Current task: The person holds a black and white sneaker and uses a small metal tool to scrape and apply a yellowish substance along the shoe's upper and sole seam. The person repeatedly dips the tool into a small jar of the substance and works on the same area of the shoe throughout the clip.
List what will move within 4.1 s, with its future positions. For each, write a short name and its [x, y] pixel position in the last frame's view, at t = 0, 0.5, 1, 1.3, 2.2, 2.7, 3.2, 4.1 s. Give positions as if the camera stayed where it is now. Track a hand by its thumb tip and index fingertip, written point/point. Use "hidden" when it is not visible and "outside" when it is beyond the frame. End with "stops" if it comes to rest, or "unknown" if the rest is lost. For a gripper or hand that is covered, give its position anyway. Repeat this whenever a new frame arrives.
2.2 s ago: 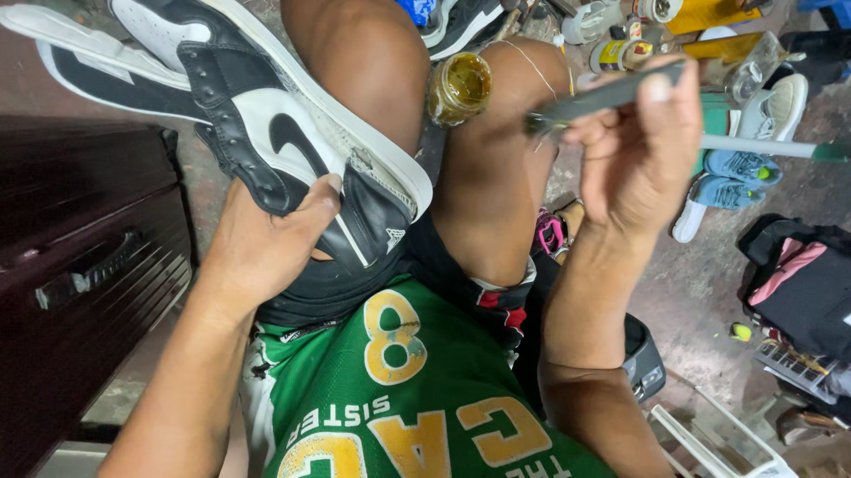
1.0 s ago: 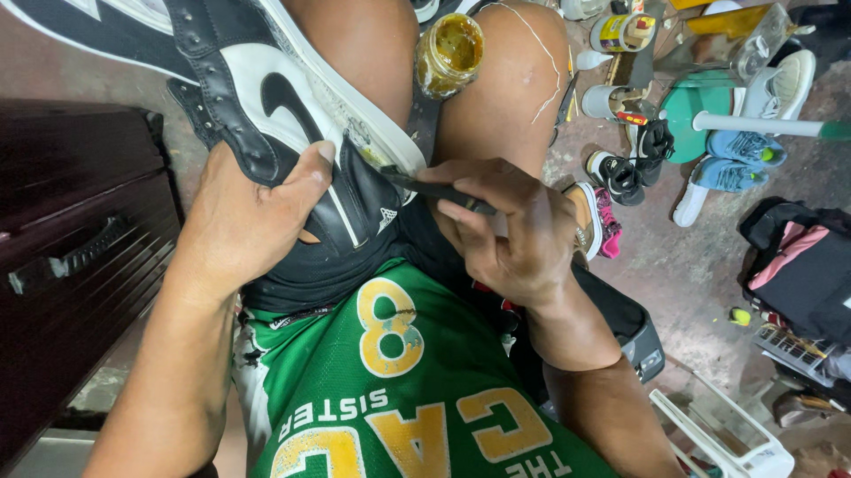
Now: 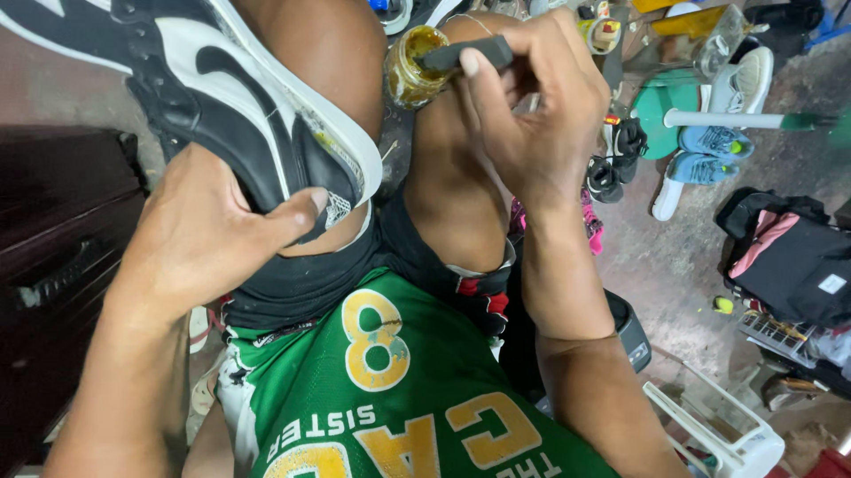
black and white sneaker: [233, 90] [249, 94] [256, 104] [262, 109] [257, 108] [258, 108] [258, 102] [247, 93]
flat dark applicator tool: [465, 54] [447, 39] [620, 19] [424, 79] [340, 100] [340, 123] [473, 33] [432, 44]
left hand: [317, 203]/[282, 152] [290, 170]/[251, 105] [284, 159]/[251, 100] [281, 155]/[259, 95] [282, 150]/[258, 86] [280, 149]/[257, 100] [287, 159]/[255, 96] [313, 181]/[273, 200]
right hand: [476, 56]/[497, 62] [479, 1]/[488, 20] outside [473, 35]/[460, 35] [351, 102]/[347, 68] [349, 120]/[340, 93] [542, 6]/outside [451, 19]/[463, 32]

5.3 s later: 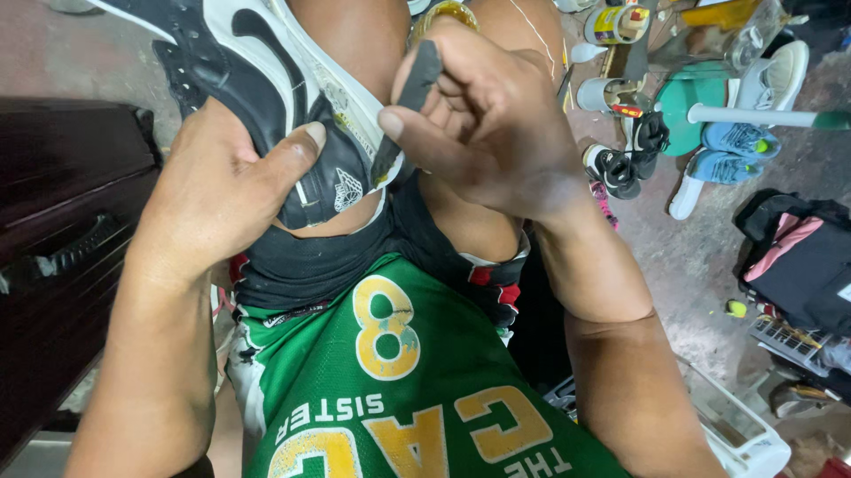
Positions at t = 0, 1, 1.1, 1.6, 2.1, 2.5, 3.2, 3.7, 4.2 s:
black and white sneaker: [273, 80] [277, 77] [275, 84] [272, 94] [273, 93] [267, 81] [248, 59] [246, 67] [253, 71]
flat dark applicator tool: [407, 106] [367, 47] [370, 63] [375, 110] [380, 82] [385, 55] [358, 14] [357, 70] [423, 33]
left hand: [312, 135]/[301, 118] [314, 132]/[312, 115] [309, 132]/[308, 107] [297, 116]/[301, 102] [295, 114]/[306, 96] [294, 117]/[300, 86] [299, 123]/[299, 102] [296, 127]/[299, 105] [295, 117]/[299, 110]
right hand: [387, 120]/[420, 117] [343, 73]/[387, 63] [345, 89]/[394, 82] [344, 125]/[397, 125] [345, 93]/[389, 86] [354, 56]/[400, 65] [320, 29]/[386, 42] [331, 89]/[393, 91] [409, 29]/[434, 34]

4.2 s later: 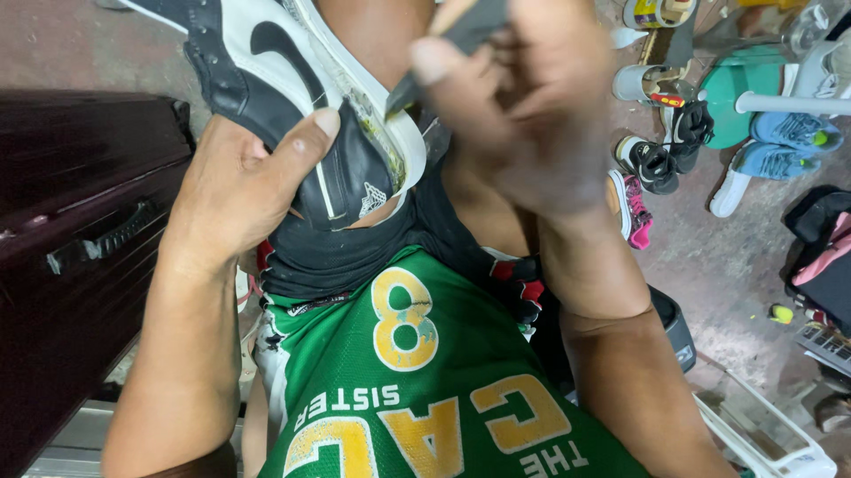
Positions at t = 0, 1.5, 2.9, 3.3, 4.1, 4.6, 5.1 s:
black and white sneaker: [286, 82] [281, 69] [268, 54] [259, 63] [279, 65] [287, 73] [280, 74]
flat dark applicator tool: [445, 50] [476, 163] outside outside [442, 158] [405, 149] [395, 141]
left hand: [325, 125]/[328, 117] [337, 132]/[327, 146] [299, 96]/[314, 85] [296, 110]/[300, 102] [320, 120]/[319, 113] [321, 124]/[323, 124] [318, 129]/[322, 131]
right hand: [431, 47]/[456, 51] [484, 166]/[505, 145] outside outside [444, 163]/[478, 138] [409, 156]/[417, 135] [396, 152]/[411, 130]

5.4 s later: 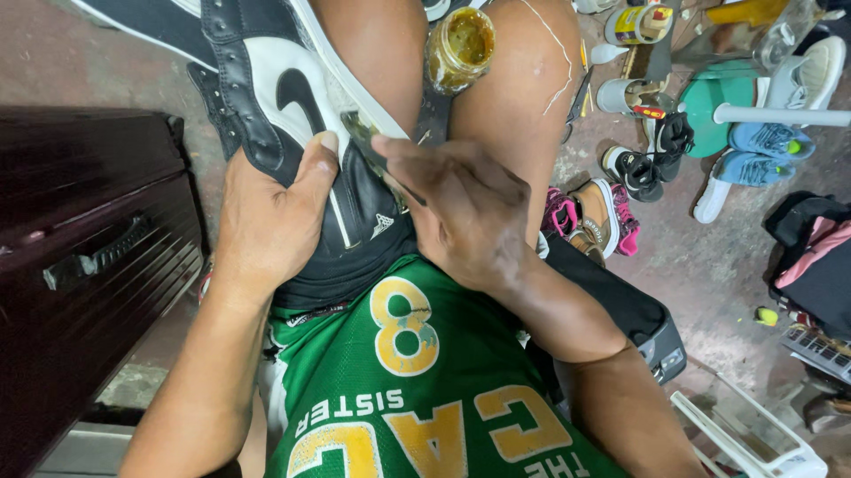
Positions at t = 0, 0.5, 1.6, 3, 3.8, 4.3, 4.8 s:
flat dark applicator tool: [379, 154] [392, 167] [504, 19] [358, 138] [358, 139] [383, 162] [381, 153]
left hand: [328, 145]/[329, 145] [327, 151]/[330, 148] [321, 149]/[309, 134] [327, 146]/[311, 119] [325, 145]/[310, 115] stops
right hand: [392, 175]/[394, 153] [418, 180]/[421, 166] [503, 25]/[507, 9] [397, 186]/[384, 168] [420, 195]/[381, 165] [412, 178]/[410, 158] [400, 165]/[402, 148]

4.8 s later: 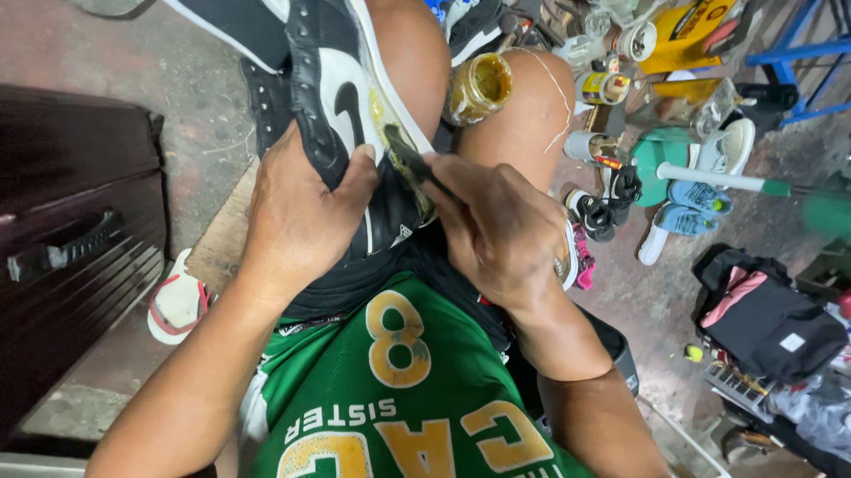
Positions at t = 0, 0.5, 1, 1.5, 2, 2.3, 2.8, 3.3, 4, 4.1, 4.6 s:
black and white sneaker: [343, 106] [346, 109] [351, 109] [319, 177] [315, 197] [342, 96] [334, 84] [340, 91] [356, 58] [357, 69] [338, 85]
flat dark applicator tool: [423, 167] [433, 169] [792, 168] [600, 169] [515, 196] hidden hidden hidden hidden hidden hidden
red-handled pliers: hidden hidden hidden [503, 191] [503, 191] [497, 184] hidden hidden [559, 207] [501, 234] [462, 211]
left hand: [364, 154]/[353, 122] [366, 155]/[357, 117] [367, 151]/[350, 116] [305, 170]/[297, 182] [315, 166]/[303, 163] [358, 160]/[353, 149] [367, 149]/[361, 145] [380, 154]/[364, 167] [394, 157]/[382, 97] [398, 170]/[380, 96] [412, 196]/[365, 99]
right hand: [435, 180]/[446, 164] [451, 179]/[463, 168] [844, 183]/[833, 149] [595, 175]/[587, 172] [516, 190]/[526, 181] [508, 177]/[526, 174] [488, 175]/[506, 175] [481, 152]/[496, 148] [595, 218]/[558, 181] [532, 253]/[498, 227] [464, 228]/[481, 222]

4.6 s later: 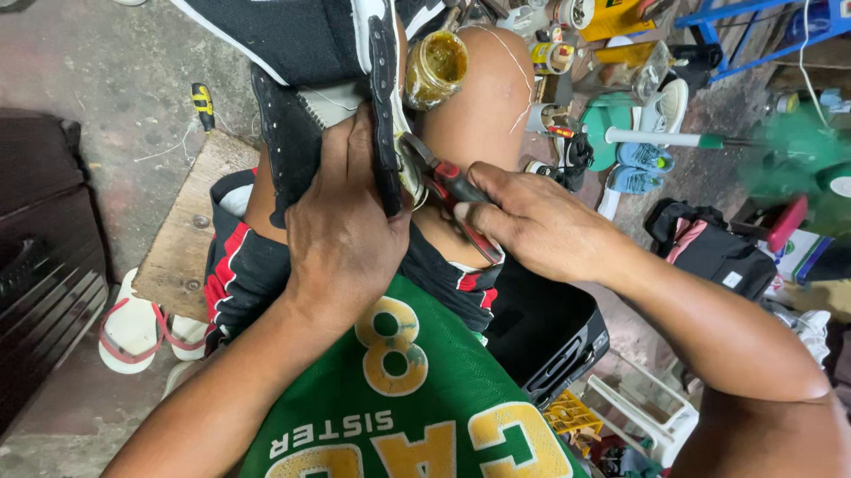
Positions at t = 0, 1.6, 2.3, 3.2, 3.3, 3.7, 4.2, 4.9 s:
black and white sneaker: [339, 86] [358, 111] [314, 188] [319, 191] [328, 175] [353, 81] [358, 89] [392, 66]
red-handled pliers: [452, 194] [579, 150] [495, 180] [503, 155] [503, 155] hidden hidden hidden
left hand: [414, 184]/[367, 99] [383, 168]/[367, 173] [309, 162]/[295, 158] [320, 159]/[303, 153] [325, 164]/[307, 157] [403, 146]/[384, 126] [411, 144]/[397, 136] [422, 134]/[350, 40]
right hand: [463, 209]/[473, 202] [573, 160]/[564, 157] [512, 164]/[507, 164] [456, 158]/[455, 151] [454, 157]/[452, 150] [426, 155]/[425, 148] [442, 171]/[442, 165] [476, 135]/[482, 131]

